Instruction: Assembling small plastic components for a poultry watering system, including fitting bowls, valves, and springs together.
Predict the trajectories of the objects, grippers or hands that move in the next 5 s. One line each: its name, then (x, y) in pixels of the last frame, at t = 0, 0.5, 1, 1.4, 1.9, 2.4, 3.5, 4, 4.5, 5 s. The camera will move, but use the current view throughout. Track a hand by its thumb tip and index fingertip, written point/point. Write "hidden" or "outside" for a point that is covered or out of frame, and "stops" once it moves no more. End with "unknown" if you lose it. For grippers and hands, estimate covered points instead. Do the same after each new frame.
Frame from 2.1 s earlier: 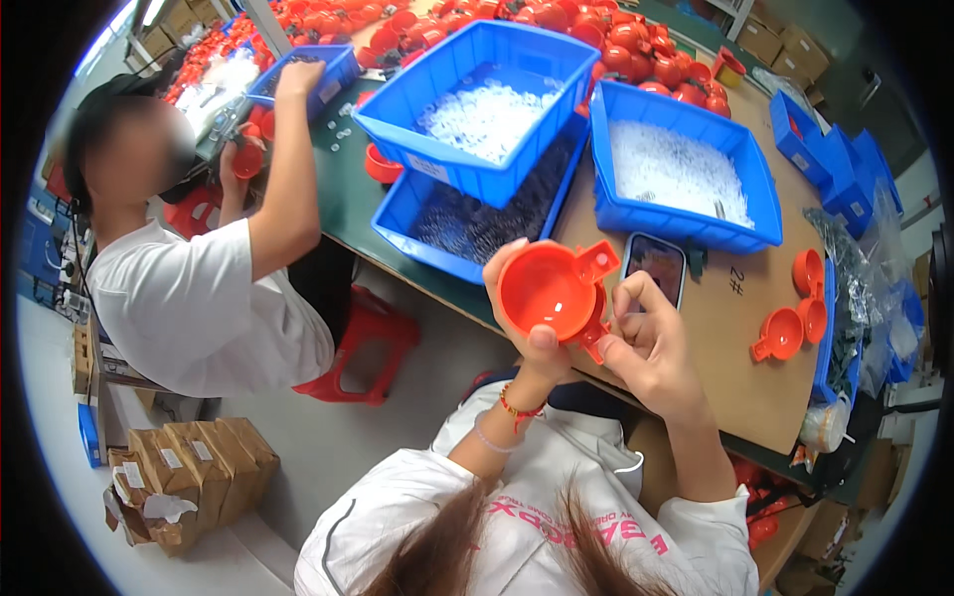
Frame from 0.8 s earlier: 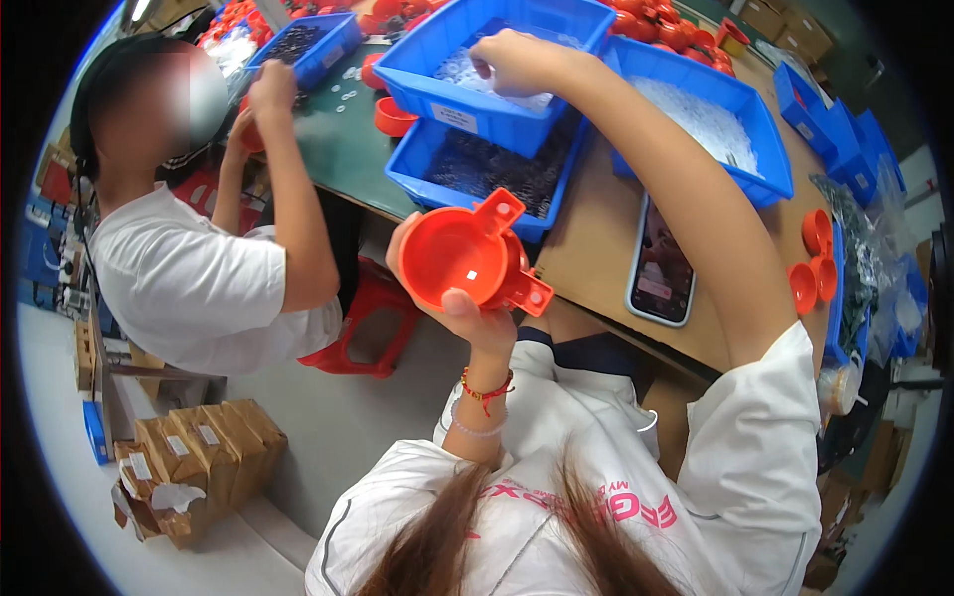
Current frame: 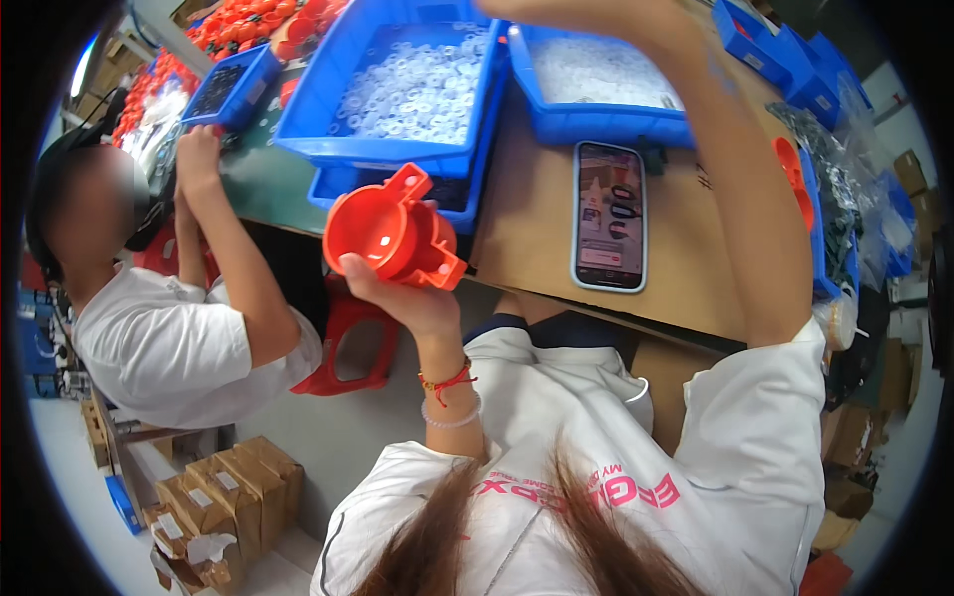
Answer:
stacked pair of red drinker bowls: (385, 234) (503, 210) (498, 206) (502, 206) (504, 205) (511, 205) (534, 207) (537, 205) stops
red drinker bowl: (803, 210) (803, 210) (779, 220) (766, 240) (742, 266) (735, 245) (717, 228) stops
left hand: (328, 264)/(359, 197) (462, 227)/(476, 158) (451, 215)/(472, 160) (463, 215)/(489, 163) (464, 213)/(493, 165) (474, 217)/(474, 161) (523, 214)/(505, 157) (533, 217)/(509, 156) (535, 219)/(510, 157) (547, 222)/(514, 156)
right hand: (495, 6)/(481, 1) (696, 214)/(694, 201) (748, 235)/(762, 208) (766, 241)/(766, 233) (730, 275)/(743, 263) (740, 287)/(744, 265) (683, 134)/(695, 125) (663, 107)/(653, 95) (649, 47)/(649, 50) (635, 67)/(643, 51)

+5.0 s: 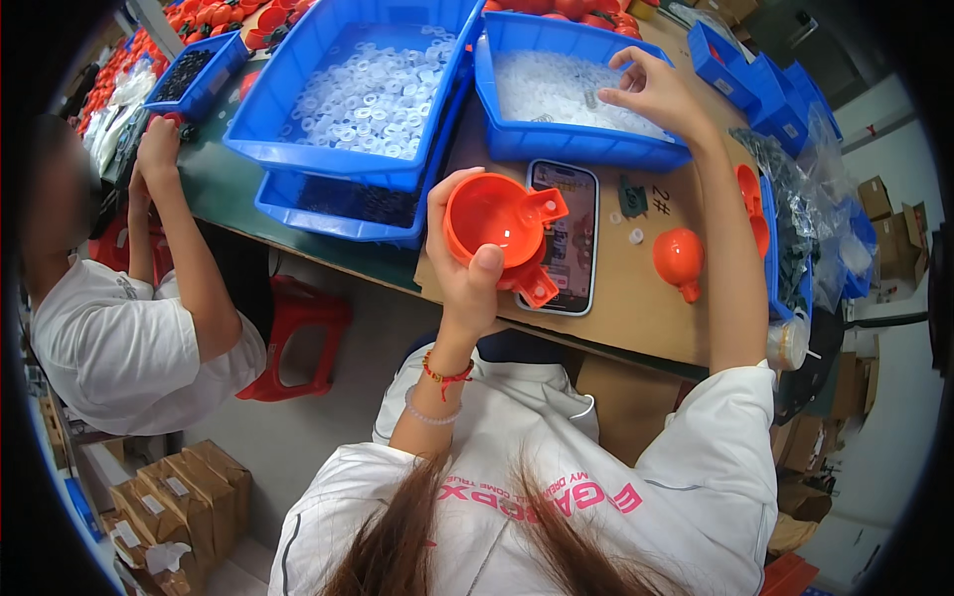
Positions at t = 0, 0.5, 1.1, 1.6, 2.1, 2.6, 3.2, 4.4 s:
stacked pair of red drinker bowls: (496, 225) (498, 229) (467, 230) (466, 231) (473, 232) (481, 232) (575, 320) (578, 366)
small metal spring: hidden hidden hidden hidden hidden hidden (622, 236) (621, 290)
left hand: (500, 245)/(472, 172) (506, 248)/(478, 172) (445, 255)/(443, 181) (447, 257)/(441, 181) unknown
right hand: (607, 88)/(617, 72) (591, 109)/(586, 91) (628, 63)/(628, 58) (650, 55)/(644, 50) (652, 123)/(650, 114) (652, 64)/(644, 63) (650, 231)/(638, 225) (641, 254)/(630, 235)

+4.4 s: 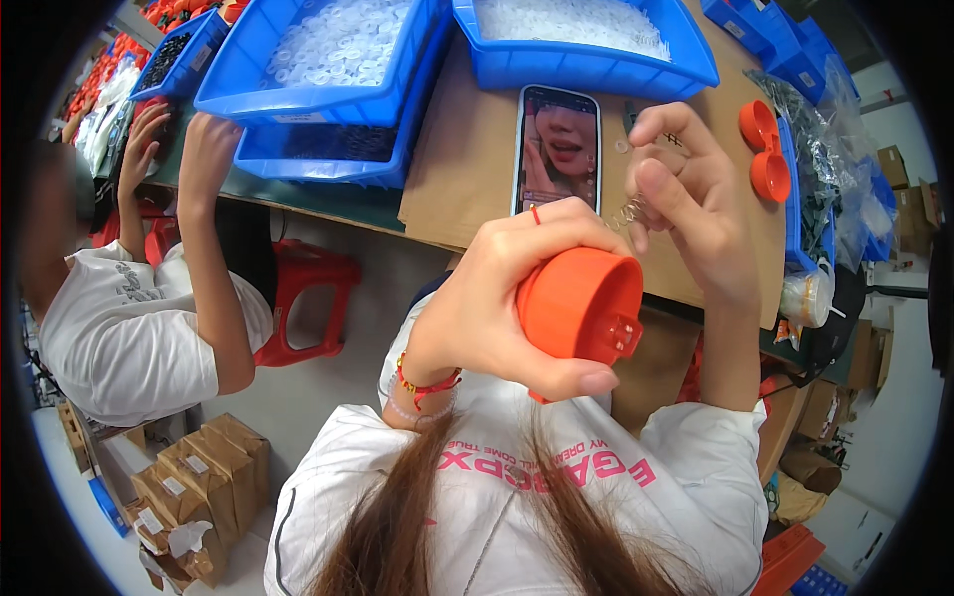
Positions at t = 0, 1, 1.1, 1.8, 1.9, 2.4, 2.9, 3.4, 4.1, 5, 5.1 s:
stacked pair of red drinker bowls: (578, 305) (527, 338) (509, 331) (496, 383) (497, 386) (514, 369) (491, 290) (488, 251) (528, 303) (520, 234) (519, 237)
small metal spring: (626, 213) (645, 348) (640, 308) (587, 348) (591, 351) (589, 326) (641, 316) (616, 292) (580, 323) (585, 204) (584, 204)
left hand: (591, 409)/(616, 264) (432, 223)/(576, 366) (400, 239)/(571, 366) (418, 433)/(546, 380) (434, 446)/(548, 386) (482, 427)/(562, 364) (404, 216)/(545, 303) (502, 329)/(484, 177) (508, 392)/(560, 244) (565, 341)/(496, 150) (565, 343)/(492, 153)
right hand: (648, 171)/(635, 153) (638, 340)/(645, 357) (645, 318)/(650, 301) (600, 282)/(570, 360) (597, 289)/(574, 367) (600, 313)/(602, 330) (625, 308)/(647, 315) (617, 306)/(629, 280) (645, 260)/(635, 195) (573, 332)/(572, 303) (576, 334)/(569, 303)

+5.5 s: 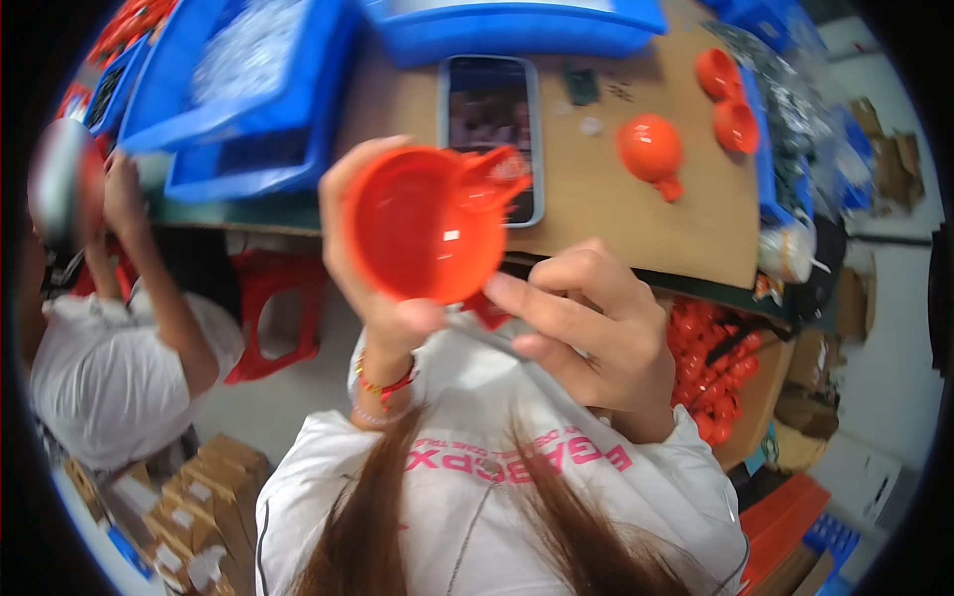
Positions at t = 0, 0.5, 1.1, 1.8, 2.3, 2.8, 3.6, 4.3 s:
stacked pair of red drinker bowls: (425, 226) (330, 218) (314, 204) (338, 172) (359, 162) (366, 163) (347, 173) (334, 180)
small metal spring: (507, 173) (374, 146) (357, 133) (391, 113) (411, 112) (416, 121) (391, 131) (373, 138)
small metal spring: hidden (399, 286) (385, 260) (404, 227) (421, 222) (426, 218) (399, 226) (380, 233)
handful of dark green plastic clips: hidden hidden (771, 157) (827, 166) (643, 97) stops
clear plastic bag of green clips: (775, 82) (775, 82) (775, 82) (775, 82) (775, 82) (740, 59) (766, 99) (766, 113)
left hand: (442, 335)/(375, 139) (250, 321)/(295, 146) (238, 278)/(275, 137) (276, 222)/(296, 125) (311, 198)/(322, 116) (319, 205)/(325, 120) unknown
right hand: (522, 329)/(501, 283) (811, 179)/(805, 161) (757, 174)/(752, 136) (815, 154)/(813, 128) (762, 19)/(770, 15) (724, 22)/(744, 32) (791, 45)/(784, 33) (799, 169)/(797, 177)

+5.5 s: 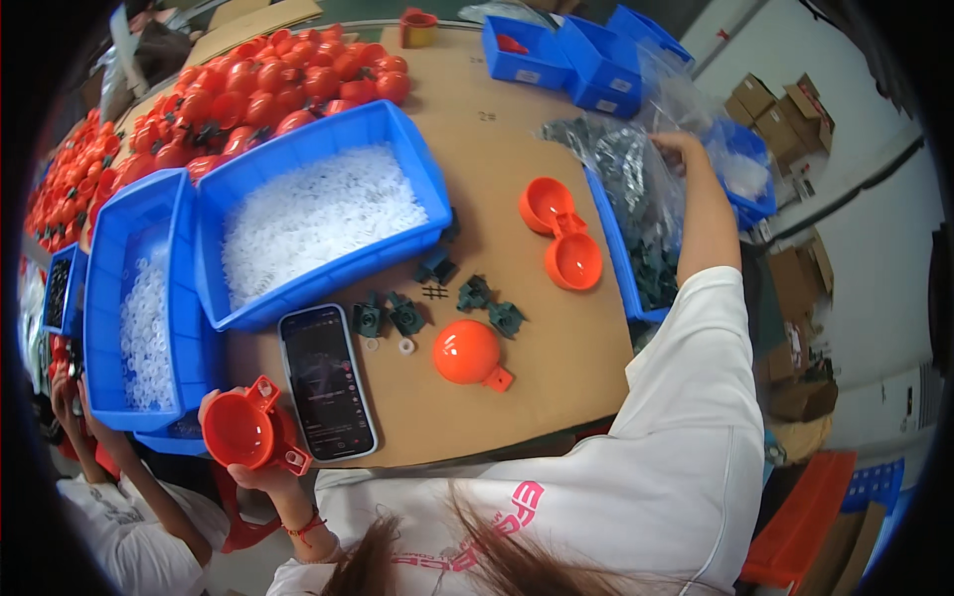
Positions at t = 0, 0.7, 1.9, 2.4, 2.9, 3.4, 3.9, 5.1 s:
clear plastic bag of green clips: (626, 171) (647, 152) (672, 183) (673, 185) (674, 184) (684, 188) (676, 185) (596, 162)
left hand: (227, 468)/(210, 393) (230, 468)/(219, 390) (220, 455)/(213, 382) (219, 454)/(215, 382) (219, 457)/(215, 383) (214, 452)/(212, 381) (214, 453)/(211, 381) (220, 462)/(212, 386)
right hand: (647, 139)/(656, 150) (700, 76)/(694, 73) (750, 141)/(742, 114) (739, 126)/(733, 108) (746, 123)/(744, 120) (774, 105)/(762, 105) (770, 63)/(759, 68) (693, 261)/(707, 259)

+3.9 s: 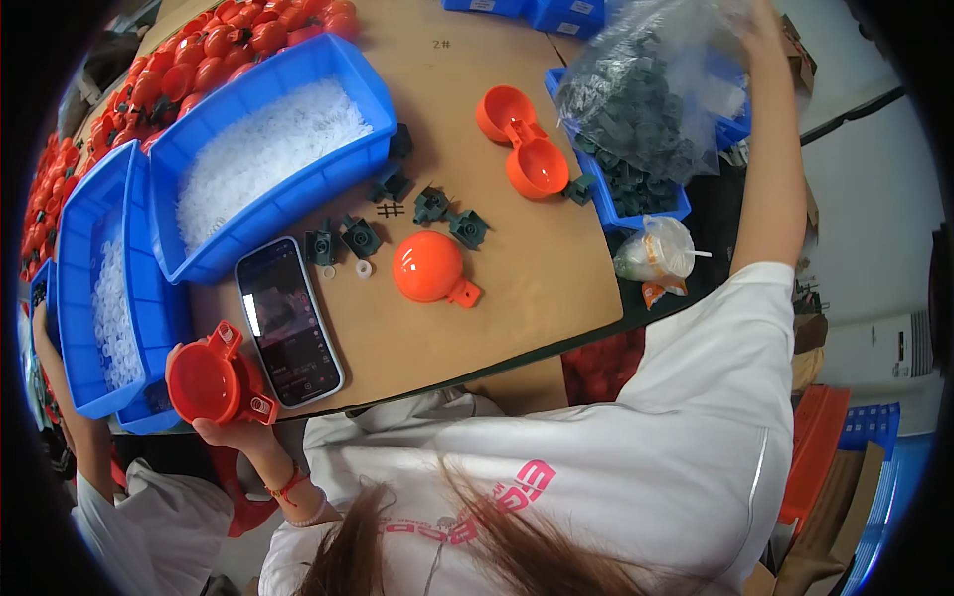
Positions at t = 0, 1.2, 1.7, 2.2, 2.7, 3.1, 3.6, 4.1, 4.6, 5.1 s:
stacked pair of red drinker bowls: (212, 381) (214, 376) (210, 392) (208, 394) (206, 397) (211, 389) (206, 394) (209, 389) (210, 392) (233, 444)
small metal spring: (225, 335) (235, 328) (226, 341) (222, 346) (217, 352) (224, 341) (217, 346) (222, 342) (222, 347) (225, 398)
small metal spring: (261, 405) (272, 404) (265, 417) (261, 421) (256, 426) (265, 416) (260, 420) (264, 416) (265, 422) (283, 471)
clear plastic bag of green clips: (641, 89) (548, 61) stops
dark green plastic clip: hidden hidden hidden hidden (698, 150) (394, 300) (399, 321) (429, 331) (409, 364) (370, 411)
dark green plastic clip: hidden hidden hidden hidden hidden (355, 306) (368, 324) stops
left hand: (187, 421)/(180, 350) (192, 428)/(180, 353) (195, 439)/(186, 341) unknown
right hand: outside (668, 169)/(682, 168) (638, 154)/(665, 122) (664, 154)/(662, 115) (689, 152)/(688, 128) (387, 306)/(383, 288) (409, 334)/(401, 311) (409, 325)/(439, 330) (407, 371)/(389, 338) (376, 446)/(368, 362)

